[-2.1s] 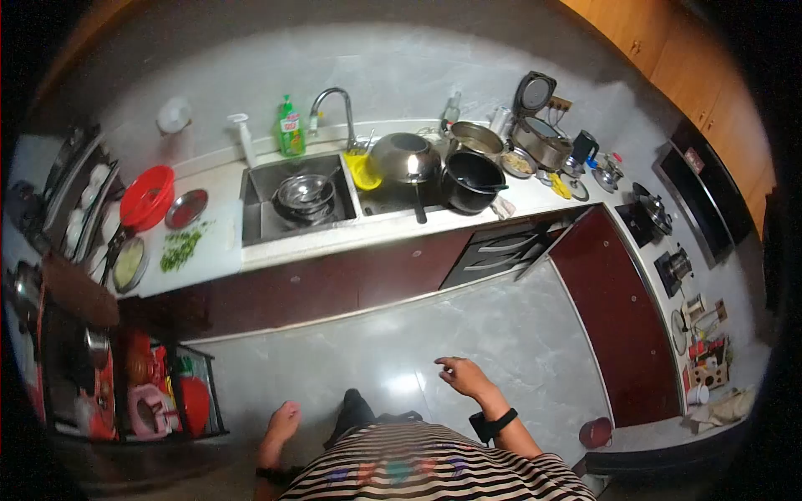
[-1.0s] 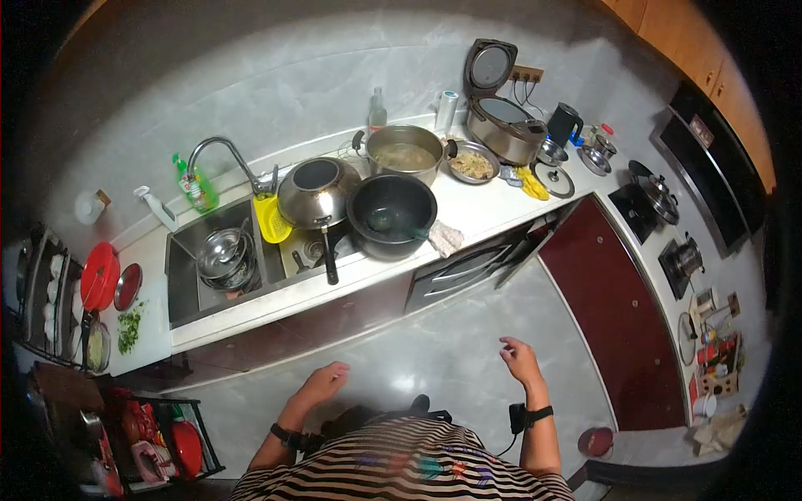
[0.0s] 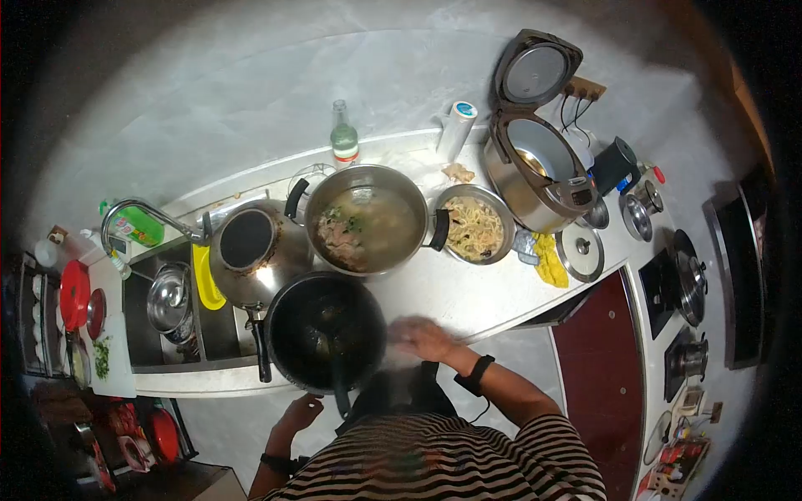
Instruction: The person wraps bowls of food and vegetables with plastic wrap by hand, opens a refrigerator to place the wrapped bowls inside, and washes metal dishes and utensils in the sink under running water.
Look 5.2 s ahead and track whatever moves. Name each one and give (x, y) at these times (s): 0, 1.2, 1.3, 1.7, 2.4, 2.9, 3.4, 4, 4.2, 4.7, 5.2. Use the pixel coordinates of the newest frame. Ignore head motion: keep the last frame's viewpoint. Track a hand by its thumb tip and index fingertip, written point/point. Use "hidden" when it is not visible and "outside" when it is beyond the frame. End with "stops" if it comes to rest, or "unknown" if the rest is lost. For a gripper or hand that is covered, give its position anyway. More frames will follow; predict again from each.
clear plastic bowl cover: hidden (410, 176) (420, 174) (461, 198) (457, 349) (468, 390) (510, 339) (537, 296) (538, 293) (519, 274) (493, 282)
left hand: (322, 406)/(320, 398) (367, 428)/(361, 424) (366, 431)/(362, 426) (388, 422)/(384, 417) (456, 361)/(454, 349) (468, 398)/(465, 380) (507, 355)/(503, 341) (541, 303)/(535, 290) (542, 299)/(536, 288) (512, 292)/(506, 281) (469, 287)/(465, 291)
right hand: (398, 348)/(391, 331) (416, 181)/(415, 181) (424, 175)/(422, 173) (475, 214)/(472, 207) (479, 364)/(478, 357) (488, 389)/(492, 384) (518, 362)/(517, 351) (540, 298)/(533, 290) (536, 301)/(529, 292) (529, 257)/(523, 254) (518, 252)/(513, 250)

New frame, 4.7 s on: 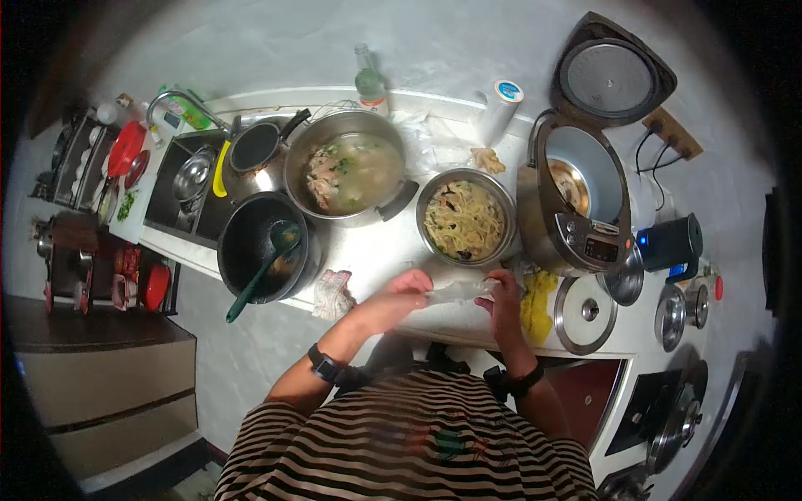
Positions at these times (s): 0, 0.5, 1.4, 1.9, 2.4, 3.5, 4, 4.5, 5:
metal bowl of noodle-like food: (466, 218) (466, 218) (463, 240) (460, 265) (459, 265) (454, 260) (454, 264) (456, 272) (413, 345)
clear plastic bowl cover: (459, 292) (447, 287) (454, 255) (458, 269) (457, 271) (454, 260) (454, 265) (455, 272) (414, 341)
left hand: (426, 304)/(427, 288) (412, 276)/(410, 278) (406, 225)/(413, 225) (423, 227)/(430, 223) (422, 228)/(427, 222) (434, 228)/(447, 211) (411, 224)/(416, 213) (411, 272)/(409, 255) (369, 367)/(367, 346)
right hand: (495, 283)/(491, 276) (500, 273)/(497, 268) (501, 263)/(507, 249) (507, 281)/(508, 271) (511, 263)/(506, 257) (511, 273)/(502, 239) (504, 280)/(500, 270) (507, 283)/(495, 278) (477, 323)/(450, 319)

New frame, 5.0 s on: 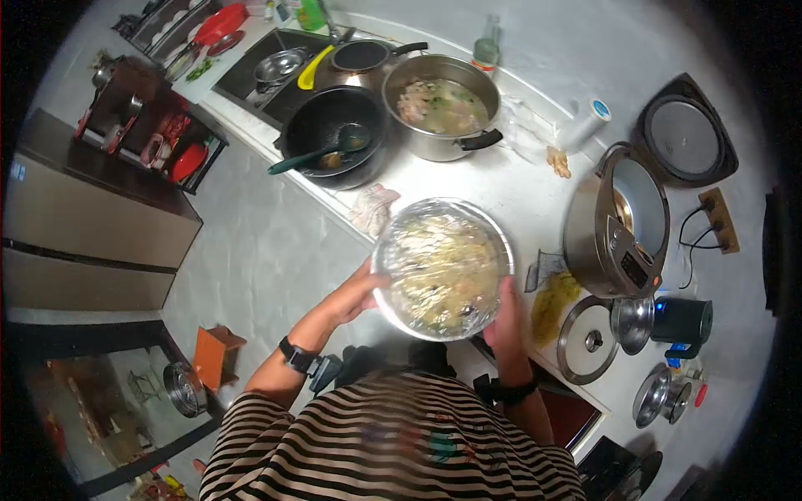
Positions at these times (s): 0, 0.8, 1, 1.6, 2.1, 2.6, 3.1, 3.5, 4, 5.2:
metal bowl of noodle-like food: (442, 269) (166, 351) (144, 337) (105, 333) (90, 320) (76, 318) (74, 315) (78, 315) (77, 308) (85, 265)
clear plastic bowl cover: (442, 269) (166, 351) (144, 337) (105, 333) (90, 320) (76, 318) (74, 315) (78, 315) (77, 308) (85, 265)
refrigerator door: (100, 219) (100, 219) (100, 219) (100, 219) (100, 219) (68, 197) (78, 176) (76, 187) (67, 186) (118, 153)
left hand: (390, 273)/(393, 257) (160, 382)/(171, 369) (137, 366)/(149, 356) (106, 355)/(115, 348) (84, 342)/(92, 337) (77, 330)/(82, 326) (77, 330)/(81, 325) (78, 330)/(82, 327) (75, 324)/(79, 320) (82, 279)/(87, 276)
right hand: (508, 278)/(482, 268) (177, 324)/(174, 320) (151, 307)/(152, 305) (103, 304)/(103, 304) (97, 301)/(98, 299) (59, 243)/(59, 245) (68, 232)/(68, 229) (66, 239)/(67, 237) (64, 246)/(64, 244) (114, 234)/(112, 223)

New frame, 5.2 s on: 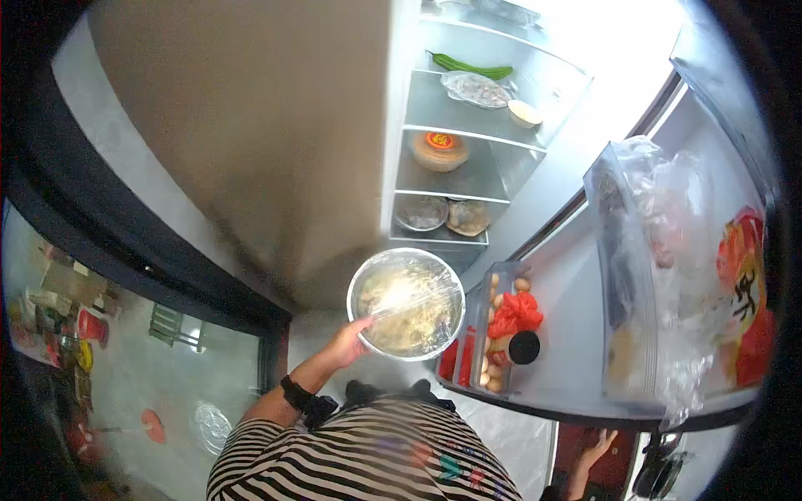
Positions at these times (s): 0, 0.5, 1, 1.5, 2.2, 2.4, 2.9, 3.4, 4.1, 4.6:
metal bowl of noodle-like food: (406, 303) (447, 252) (438, 236) (432, 223) (430, 208) (430, 206) (449, 159) (468, 157) stops
clear plastic bowl cover: (406, 303) (445, 255) (436, 241) (430, 229) (428, 214) (428, 212) (448, 166) (469, 161) stops
round container with red label: (440, 149) (440, 149) (440, 149) (440, 149) (436, 133) (429, 122) (429, 122) (425, 120) (426, 138) (434, 149)
left hand: (368, 317)/(379, 315) (419, 264)/(424, 266) (411, 243)/(414, 249) (411, 229)/(411, 232) (408, 218)/(410, 222) (410, 220)/(409, 221) (436, 167)/(437, 171) (428, 148)/(425, 146) (451, 173)/(451, 164) (462, 206)/(465, 193)
right hand: (592, 434)/(605, 425) (593, 402)/(605, 401) (496, 217)/(496, 212) (464, 153)/(459, 161) (464, 149)/(458, 155) (468, 155)/(460, 161) (491, 165)/(479, 168) (501, 167)/(491, 169) (500, 158)/(494, 159) (491, 147)/(485, 149)

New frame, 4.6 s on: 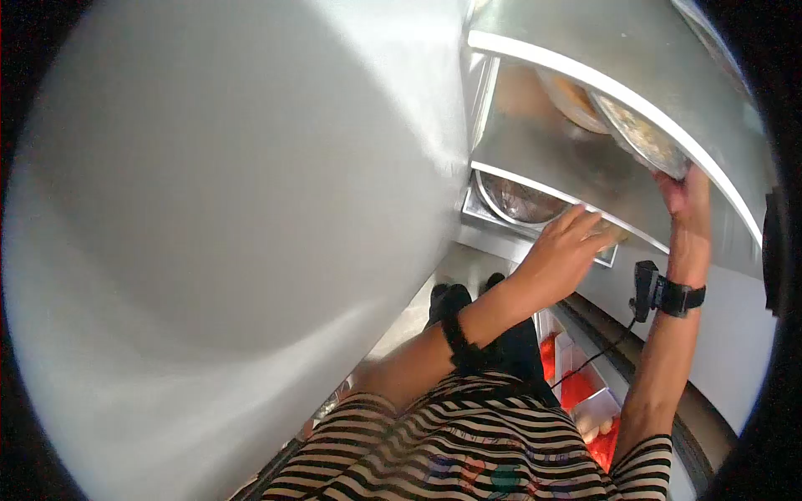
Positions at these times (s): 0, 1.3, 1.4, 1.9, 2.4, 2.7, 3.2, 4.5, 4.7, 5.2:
metal bowl of noodle-like food: (639, 125) (574, 17) (567, 30) stops
clear plastic bowl cover: (639, 125) (573, 19) (570, 29) (570, 29) hidden hidden hidden hidden hidden hidden
left hand: (592, 259)/(609, 235) (470, 326)/(487, 291) (477, 330)/(493, 296) (492, 360)/(518, 318) (463, 408)/(500, 379) (446, 418)/(483, 384) (446, 412)/(482, 380) (431, 415)/(472, 391) (426, 420)/(467, 400) (407, 430)/(447, 404)
right hand: (687, 136)/(674, 130) (625, 82)/(640, 53) (622, 96)/(636, 63) (638, 90)/(641, 86) unknown

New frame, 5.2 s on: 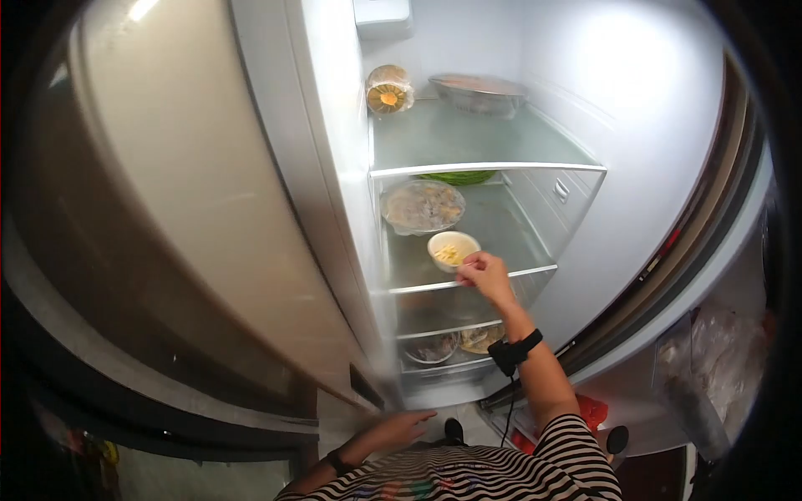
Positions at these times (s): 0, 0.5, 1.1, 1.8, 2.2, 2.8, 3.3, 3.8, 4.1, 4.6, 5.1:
refrigerator door: (677, 369) (677, 369) (677, 369) (677, 369) (688, 313) (596, 386) (506, 380) (507, 382) (507, 382) hidden hidden
small white bowl of yellow food: (452, 250) (408, 269) (408, 269) (408, 269) (408, 269) hidden hidden hidden hidden hidden hidden
left hand: (425, 431)/(434, 414) (423, 442)/(433, 426) (449, 456)/(460, 442) outside/(559, 498) outside/(569, 492) outside/(557, 497) outside (494, 493)/(489, 488) (581, 487)/(580, 482) unknown
right hand: (463, 267)/(465, 265) (436, 298)/(436, 286) (574, 471)/(573, 463) (666, 499)/(668, 489) (717, 427)/(713, 411) unknown

